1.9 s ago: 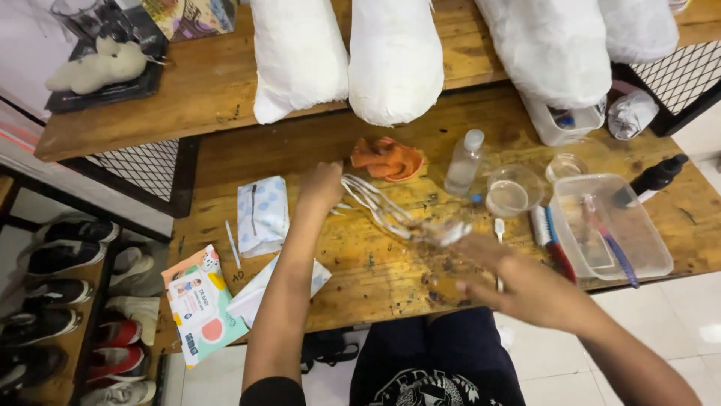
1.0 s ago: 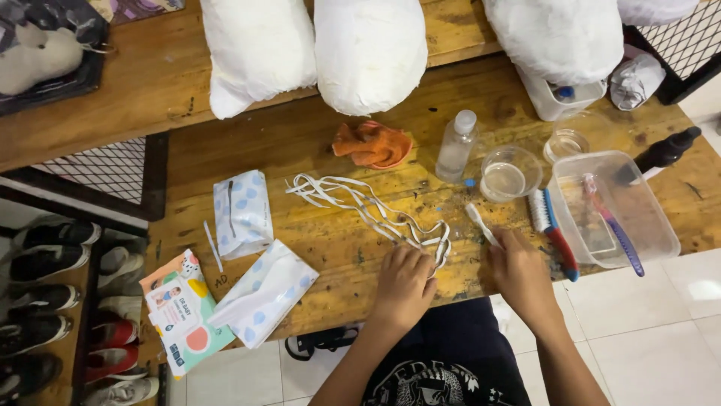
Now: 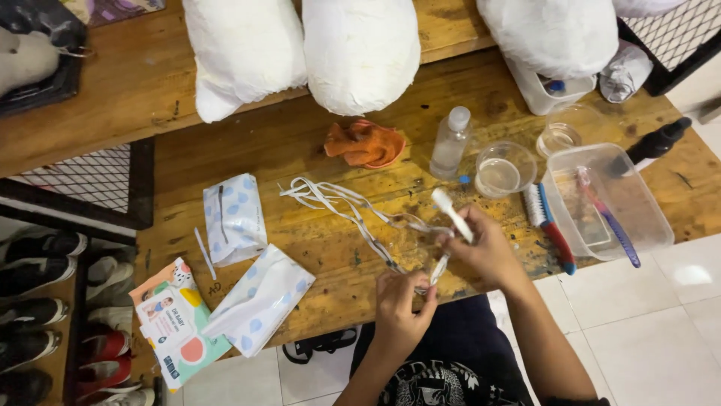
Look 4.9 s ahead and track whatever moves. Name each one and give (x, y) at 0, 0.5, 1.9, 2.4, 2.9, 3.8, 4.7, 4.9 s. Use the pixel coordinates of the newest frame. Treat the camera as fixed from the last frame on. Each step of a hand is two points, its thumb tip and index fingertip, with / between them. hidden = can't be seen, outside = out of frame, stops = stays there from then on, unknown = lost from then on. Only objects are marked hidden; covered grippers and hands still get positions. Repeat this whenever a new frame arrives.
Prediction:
white shoelaces: (377, 226) (369, 227) (385, 213) (380, 216) (374, 216) (368, 208) stops
white toothbrush: (457, 221) (432, 206) (604, 208) (597, 200) (621, 191) (440, 258) (433, 264) (434, 255)
left hand: (432, 285)/(428, 281) (434, 283)/(430, 277) (431, 279)/(445, 251) (431, 272)/(436, 245) (429, 286)/(432, 249) (431, 309)/(430, 228) (426, 313)/(424, 226) (429, 314)/(424, 227)
right hand: (443, 237)/(451, 231) (425, 217)/(435, 207) (654, 238)/(611, 204) (630, 225)/(593, 202) (661, 216)/(639, 195) (435, 257)/(449, 257) (428, 260)/(441, 263) (426, 259)/(440, 263)

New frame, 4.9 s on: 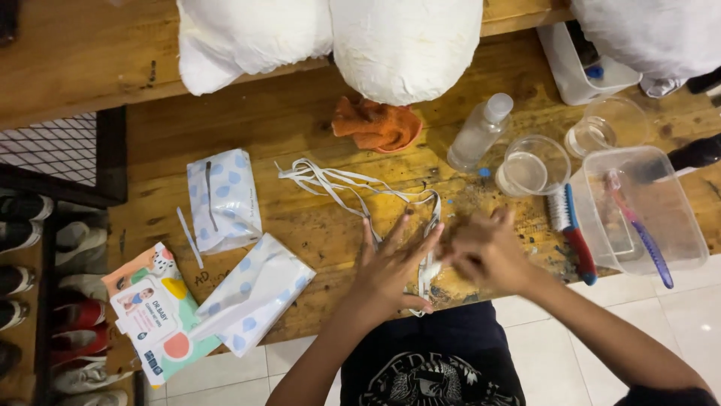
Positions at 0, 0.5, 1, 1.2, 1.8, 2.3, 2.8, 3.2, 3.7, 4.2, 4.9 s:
white shoelaces: (374, 198) (374, 200) (376, 201) (376, 198) (375, 199) (374, 200) (376, 201) (374, 200) (373, 204) (356, 205) (360, 212)
white toothbrush: (448, 257) (452, 249) (454, 247) (448, 268) (450, 255) (445, 273) (448, 270) (446, 259) (451, 259) (420, 255) (382, 254)
left hand: (442, 323)/(440, 225) (439, 324)/(442, 227) (440, 328)/(441, 227) (440, 329)/(441, 227) (438, 325)/(441, 226) (438, 324)/(440, 226) (438, 323)/(438, 225) (438, 325)/(436, 227) (440, 329)/(438, 228) (413, 306)/(393, 231) (351, 330)/(320, 306)
right hand: (440, 262)/(454, 266) (448, 251)/(462, 259) (450, 249)/(459, 256) (446, 262)/(456, 266) (444, 254)/(458, 255) (447, 262)/(454, 267) (439, 267)/(453, 271) (446, 255)/(453, 256) (441, 257)/(461, 258) (421, 254)/(437, 252) (377, 252)/(388, 245)

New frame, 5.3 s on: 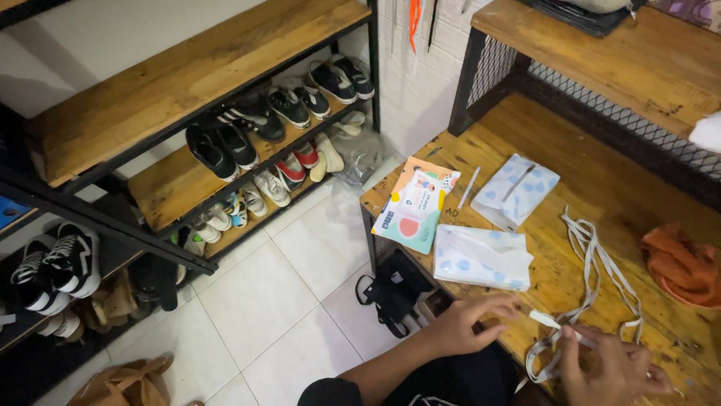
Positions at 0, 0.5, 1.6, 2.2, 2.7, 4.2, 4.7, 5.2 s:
white shoelaces: (588, 290) (588, 290) (588, 290) (625, 304) (698, 355) (623, 305) (635, 304) (629, 304)
white toothbrush: (568, 332) (574, 336) (598, 338) outside outside outside outside outside
left hand: (505, 329)/(517, 296) (494, 313)/(483, 288) (497, 310)/(491, 304) (611, 364)/(626, 352) outside outside outside/(699, 401) outside/(703, 401)
right hand: (570, 325)/(583, 336) (575, 329)/(584, 341) (603, 339)/(617, 353) outside outside outside outside outside

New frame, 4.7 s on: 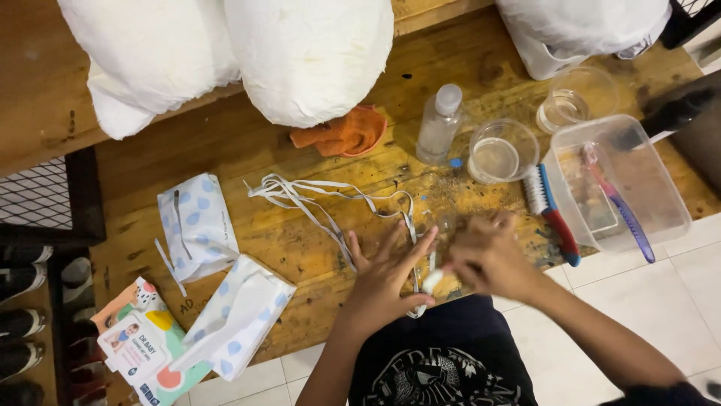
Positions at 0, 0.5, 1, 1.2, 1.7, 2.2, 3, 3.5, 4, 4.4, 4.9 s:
white toothbrush: (447, 268) (450, 252) (452, 248) (454, 245) (451, 250) (445, 256) (450, 251) (450, 256) (448, 262) (445, 265) (482, 222)
right hand: (437, 262)/(454, 266) (440, 257)/(454, 257) (450, 243)/(449, 256) (448, 242)/(453, 250) (438, 251)/(446, 248) (435, 254)/(448, 250) (438, 251)/(444, 251) (437, 257)/(451, 256) (438, 255)/(449, 259) (433, 259)/(450, 264) (487, 225)/(488, 231)

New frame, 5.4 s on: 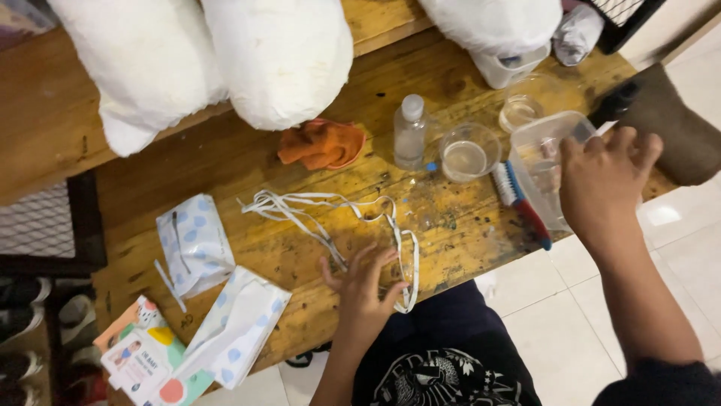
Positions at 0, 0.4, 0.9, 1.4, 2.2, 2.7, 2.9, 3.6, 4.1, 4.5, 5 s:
white shoelaces: (351, 220) (345, 222) (344, 216) (339, 211) (342, 212) (343, 212) (342, 209) (342, 210) (346, 213) (344, 220) (342, 222)
white toothbrush: (560, 161) (575, 139) (423, 241) (416, 266) (413, 267) (415, 255) (415, 236) (416, 268) (437, 225) (447, 231) (438, 232)
left hand: (409, 284)/(396, 254) (414, 290)/(401, 240) (422, 309)/(396, 225) (417, 309)/(397, 223) (418, 308)/(400, 223) (419, 311)/(400, 222) (417, 313)/(400, 220) (418, 314)/(401, 222) (423, 307)/(401, 230) (416, 275)/(405, 273) (402, 295)/(398, 300)
right hand: (579, 163)/(572, 159) (606, 159)/(592, 152) (418, 240)/(431, 239) (406, 258)/(419, 262) (402, 257)/(418, 258) (405, 254)/(418, 256) (407, 241)/(415, 243) (409, 251)/(416, 258) (428, 224)/(446, 226) (441, 230)/(465, 234) (437, 232)/(457, 233)

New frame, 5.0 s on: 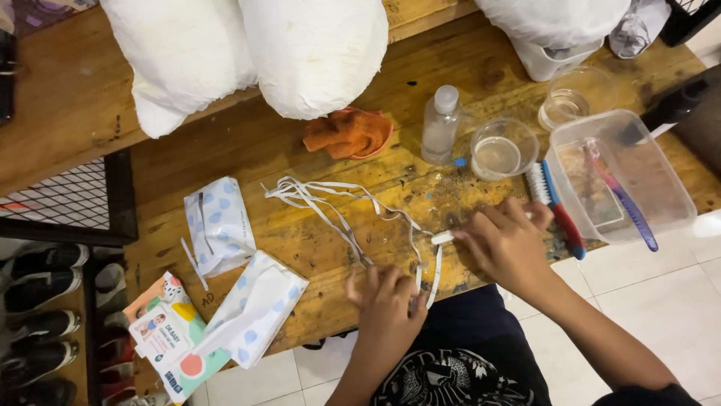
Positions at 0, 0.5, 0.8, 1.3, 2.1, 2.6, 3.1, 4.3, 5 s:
white toothbrush: (462, 232) (590, 169) (626, 143) (441, 247) (430, 258) (431, 252) (431, 239) (429, 250) (429, 275)
left hand: (419, 293)/(415, 298) (424, 286)/(430, 258) (423, 286)/(429, 241) (434, 298)/(423, 229) (431, 298)/(410, 216) (432, 298)/(408, 217) (431, 298)/(410, 217) (432, 299)/(409, 217) (420, 278)/(407, 219)
right hand: (461, 232)/(482, 235) (607, 176)/(595, 157) (677, 179)/(648, 158) (434, 241)/(450, 245) (417, 250)/(433, 253) (418, 246)/(428, 249) (418, 239)/(428, 245) (426, 241)/(436, 246) (462, 288)/(433, 266)

